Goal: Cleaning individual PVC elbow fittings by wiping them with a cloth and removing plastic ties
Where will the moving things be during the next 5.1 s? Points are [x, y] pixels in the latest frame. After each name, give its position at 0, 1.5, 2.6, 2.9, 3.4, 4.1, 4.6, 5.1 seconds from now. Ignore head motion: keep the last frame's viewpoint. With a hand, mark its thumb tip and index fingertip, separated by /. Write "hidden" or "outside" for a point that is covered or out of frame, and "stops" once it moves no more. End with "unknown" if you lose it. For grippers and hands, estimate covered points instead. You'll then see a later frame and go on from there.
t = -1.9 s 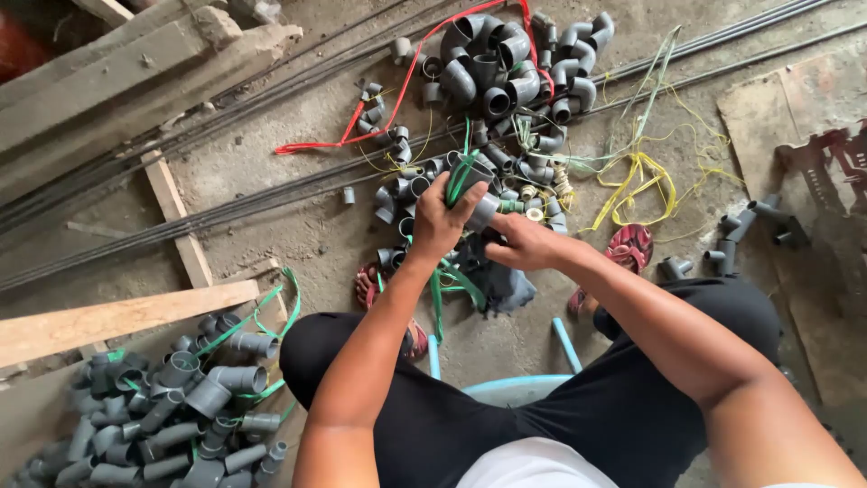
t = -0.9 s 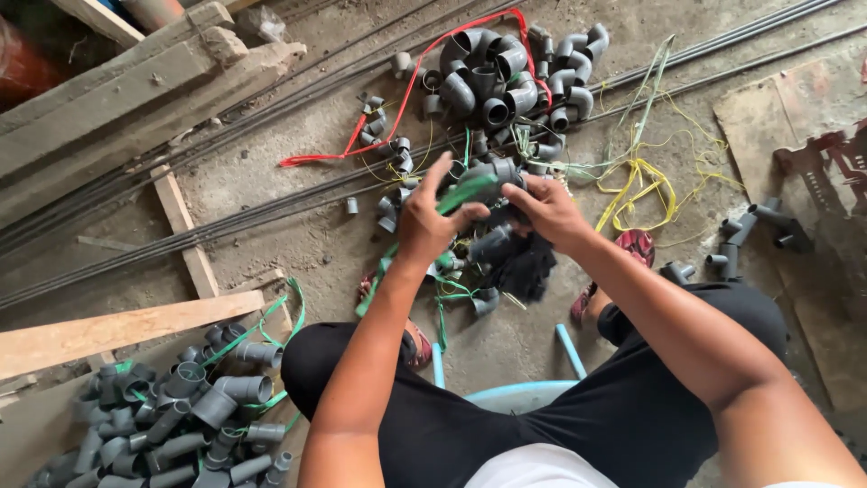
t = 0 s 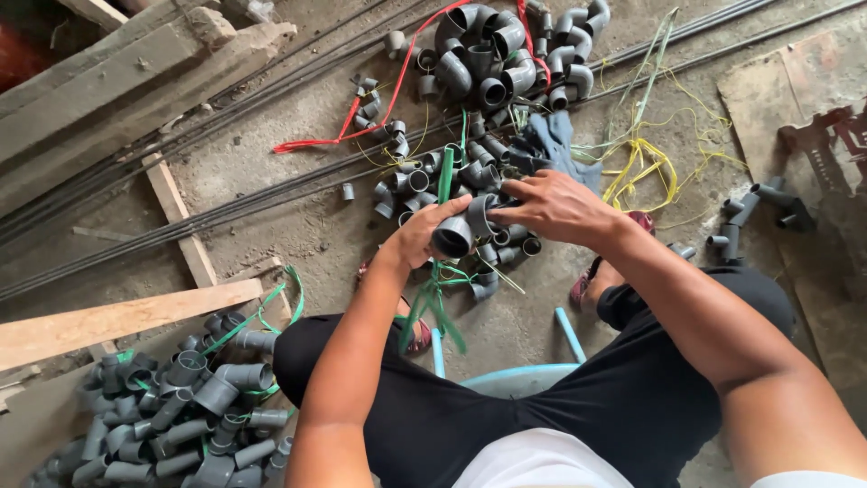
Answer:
gray PVC elbow fitting: [465, 225] [464, 189] [469, 213] [475, 209] [488, 192] [487, 182] [465, 207] [477, 182]
dark gray cloth: [555, 152] [513, 200] [528, 248] [523, 218] [524, 251] [520, 253] [564, 164] [527, 233]
green plastic tie: [444, 203] [442, 172] [447, 181] [451, 180] [467, 209] [469, 206] [431, 190] [467, 211]
left hand: [475, 191]/[467, 223] [457, 176]/[450, 178] [468, 187]/[472, 204] [470, 184]/[477, 193] [494, 205]/[487, 176] [493, 194]/[479, 162] [460, 181]/[460, 203] [479, 201]/[473, 164]
right hand: [512, 211]/[499, 217] [503, 157]/[499, 172] [478, 223]/[486, 225] [480, 223]/[484, 223] [513, 204]/[512, 202] [525, 194]/[505, 179] [517, 220]/[489, 211] [537, 180]/[509, 155]

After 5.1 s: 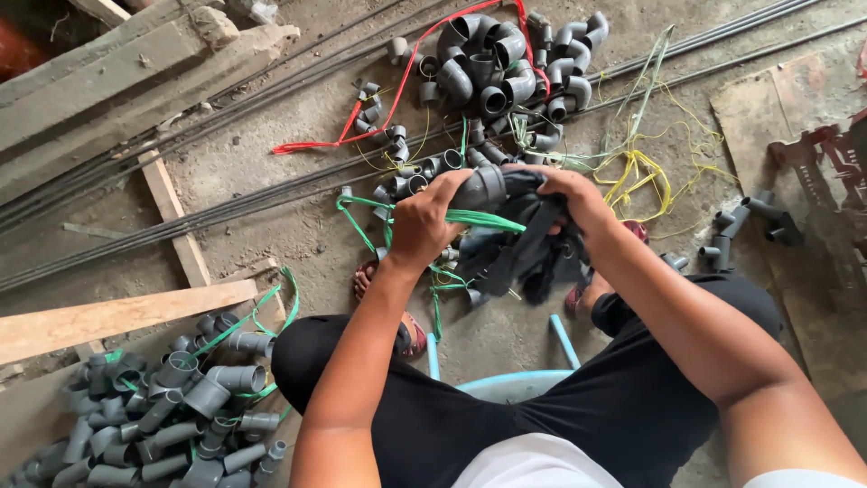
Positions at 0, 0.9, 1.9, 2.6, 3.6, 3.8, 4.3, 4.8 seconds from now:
gray PVC elbow fitting: [478, 190] [485, 194] [493, 202] [499, 208] [469, 178] [487, 190] [439, 180] [468, 201]
dark gray cloth: [526, 241] [537, 221] [557, 248] [539, 213] [542, 196] [522, 253] [543, 191] [515, 184]
green plastic tie: [467, 218] [450, 191] [475, 227] [469, 202] [455, 203] [476, 221] [397, 167] [446, 180]
left hand: [479, 208]/[474, 172] [471, 191]/[478, 207] [500, 221]/[490, 186] [500, 217]/[503, 207] [484, 204]/[457, 166] [494, 218]/[479, 176] [414, 170]/[427, 172] [469, 188]/[458, 187]
right hand: [537, 190]/[510, 164] [495, 198]/[486, 168] [506, 201]/[509, 192] [521, 196]/[517, 182] [537, 155]/[537, 159] [500, 201]/[506, 200] [536, 171]/[523, 158] [484, 238]/[490, 233]

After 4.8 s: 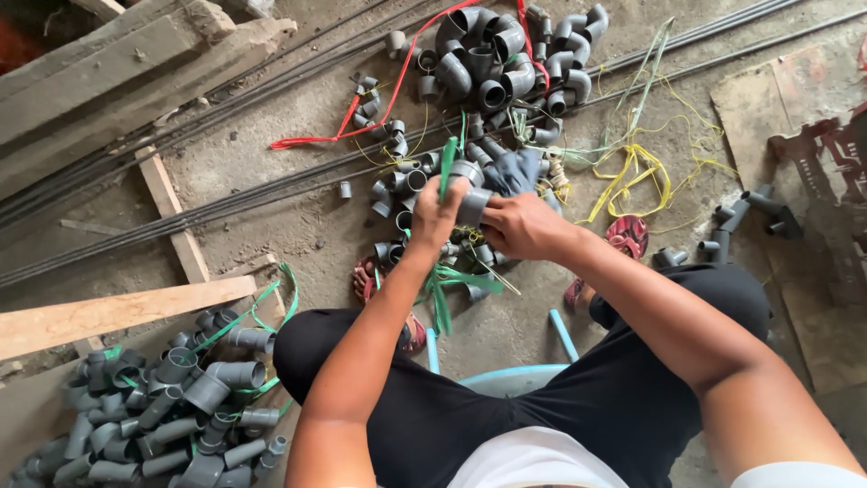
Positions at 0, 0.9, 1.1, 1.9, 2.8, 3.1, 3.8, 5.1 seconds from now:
gray PVC elbow fitting: [467, 194] [458, 176] [455, 183] [470, 199] [494, 146] [486, 173] [481, 198] [412, 214]
dark gray cloth: [515, 176] [512, 254] [507, 181] [592, 183] [530, 206] [526, 230] [540, 251] [642, 152]
green plastic tie: [446, 174] [462, 190] [458, 185] [462, 197] [446, 254] [441, 269] [402, 241] [393, 145]
left hand: [468, 181]/[457, 180] [472, 184]/[448, 137] [461, 184]/[440, 159] [476, 197]/[463, 161] [464, 184]/[454, 144] [490, 200]/[470, 152] [505, 218]/[489, 165] [313, 169]/[338, 185]
right hand: [484, 231]/[490, 226] [499, 225]/[481, 198] [490, 226]/[470, 200] [493, 205]/[490, 183] [510, 167]/[509, 161] [518, 164]/[516, 189] [500, 198]/[506, 210] [706, 88]/[712, 96]

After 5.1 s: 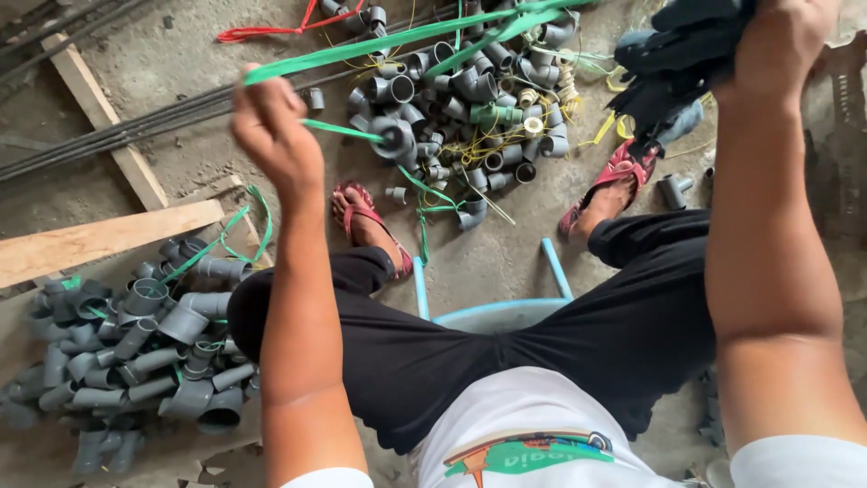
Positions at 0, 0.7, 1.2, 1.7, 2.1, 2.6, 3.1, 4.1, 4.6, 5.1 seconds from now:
gray PVC elbow fitting: [393, 137] [324, 164] [300, 138] stops
gray PVC elbow fitting: [474, 84] [474, 84] [474, 84] [474, 84] [474, 84] [474, 63] [467, 102] [477, 126] [469, 111] [460, 96]
dark gray cloth: [677, 65] [615, 78] [554, 137] [549, 117] [541, 147] [511, 111] [530, 177] [493, 127] [490, 127] [489, 82]
green plastic tie: [366, 47] [399, 58] [474, 104] [351, 46] [346, 29] [298, 36] [434, 84] [450, 97] [456, 97] [464, 108]
left hand: [257, 83]/[295, 105] [285, 81]/[289, 70] [475, 140]/[460, 88] [365, 61]/[351, 66] [341, 57]/[340, 65] [309, 44]/[285, 6] [483, 118]/[455, 87] [468, 141]/[472, 136] [461, 130]/[470, 112] [475, 125]/[444, 95]
right hand: outside outside [520, 77]/[512, 76] [554, 104]/[544, 40] [515, 99]/[505, 95] [507, 76]/[498, 77] [521, 131]/[511, 123] [504, 136]/[478, 90] [473, 135]/[475, 114] [475, 117]/[487, 105]

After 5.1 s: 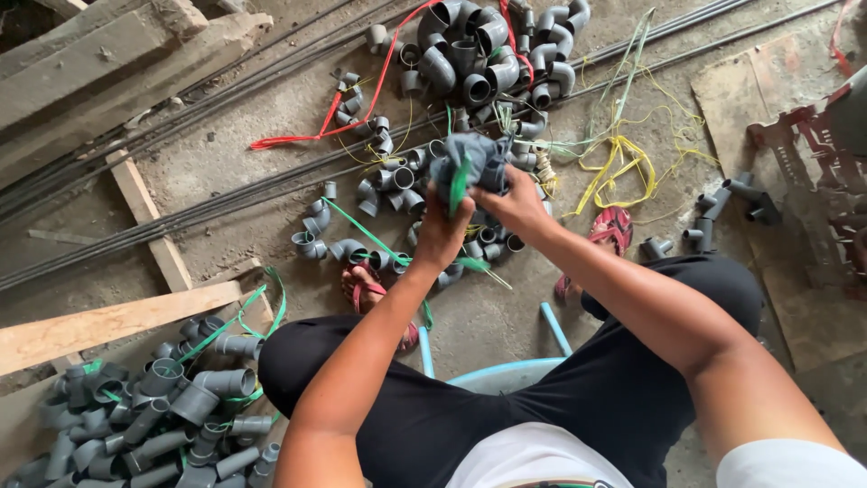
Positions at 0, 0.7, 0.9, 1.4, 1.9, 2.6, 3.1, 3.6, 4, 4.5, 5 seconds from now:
gray PVC elbow fitting: [454, 174] hidden hidden hidden hidden [476, 179] [518, 165] [488, 187] [462, 173] [427, 153] [459, 160]
dark gray cloth: [477, 163] [486, 197] [494, 177] [507, 153] [511, 148] [524, 150] [560, 120] [537, 134] [491, 173] [519, 148] [497, 184]
green plastic tie: [458, 183] [449, 174] [449, 181] [438, 181] [487, 221] [427, 166] [514, 212] [474, 185] [426, 165] [371, 154] [425, 165]
left hand: [467, 195]/[441, 175] [465, 181]/[446, 167] [456, 186]/[439, 155] [474, 200]/[462, 193] [496, 210]/[462, 157] [466, 195]/[466, 212] [513, 222]/[492, 217] [497, 207]/[483, 207] [463, 179]/[456, 210] [413, 149]/[446, 174] [472, 181]/[469, 184]
right hand: [468, 190]/[477, 181] [466, 211]/[464, 189] [467, 188]/[469, 169] [486, 171]/[495, 154] [503, 157]/[503, 144] [497, 154]/[496, 144] [554, 117]/[536, 120] [530, 143]/[528, 144] [470, 195]/[465, 155] [507, 151]/[513, 159] [466, 209]/[472, 144]

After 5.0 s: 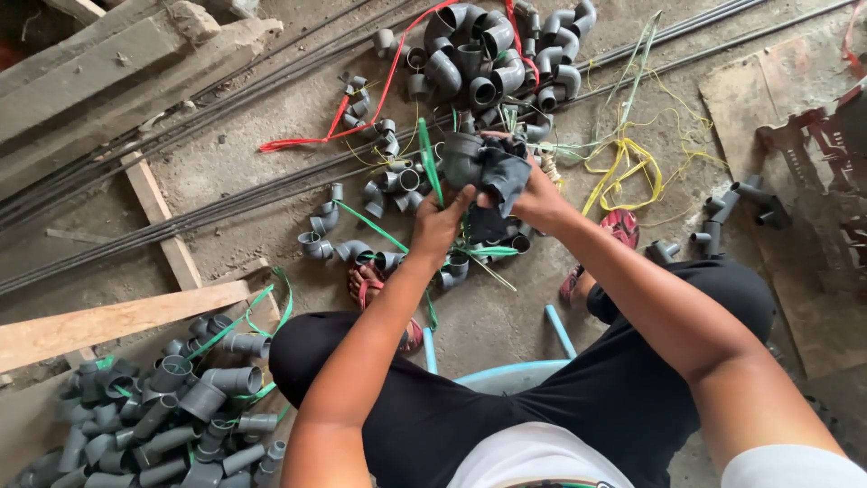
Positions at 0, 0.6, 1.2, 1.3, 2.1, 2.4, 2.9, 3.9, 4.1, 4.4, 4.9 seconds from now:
gray PVC elbow fitting: [463, 160] [473, 179] [481, 169] [483, 182] [467, 177] [473, 165] [495, 155] [465, 180] [454, 171] [433, 163] [458, 167]
dark gray cloth: [501, 183] [523, 173] [517, 222] [518, 226] [517, 181] [498, 178] [523, 190] [494, 189] [513, 177] [523, 181] [500, 202]
green plastic tie: [431, 165] [475, 188] [487, 193] [490, 202] [427, 147] [450, 158] [510, 185] [419, 148] [398, 142] [376, 141] [385, 139]
left hand: [477, 181]/[474, 184] [494, 202]/[464, 166] [500, 233]/[459, 158] [498, 231]/[458, 158] [454, 176]/[462, 186] [469, 177]/[445, 153] [522, 220]/[485, 172] [447, 167]/[463, 199] [425, 160]/[455, 193] [410, 154]/[450, 172] [430, 159]/[442, 180]
right hand: [470, 208]/[476, 144] [496, 171]/[499, 169] [507, 185]/[482, 140] [491, 212]/[478, 166] [535, 133]/[510, 139] [483, 177]/[473, 174] [525, 142]/[521, 153] [497, 209]/[496, 184] [493, 198]/[516, 134] [576, 122]/[519, 128] [530, 153]/[493, 155]

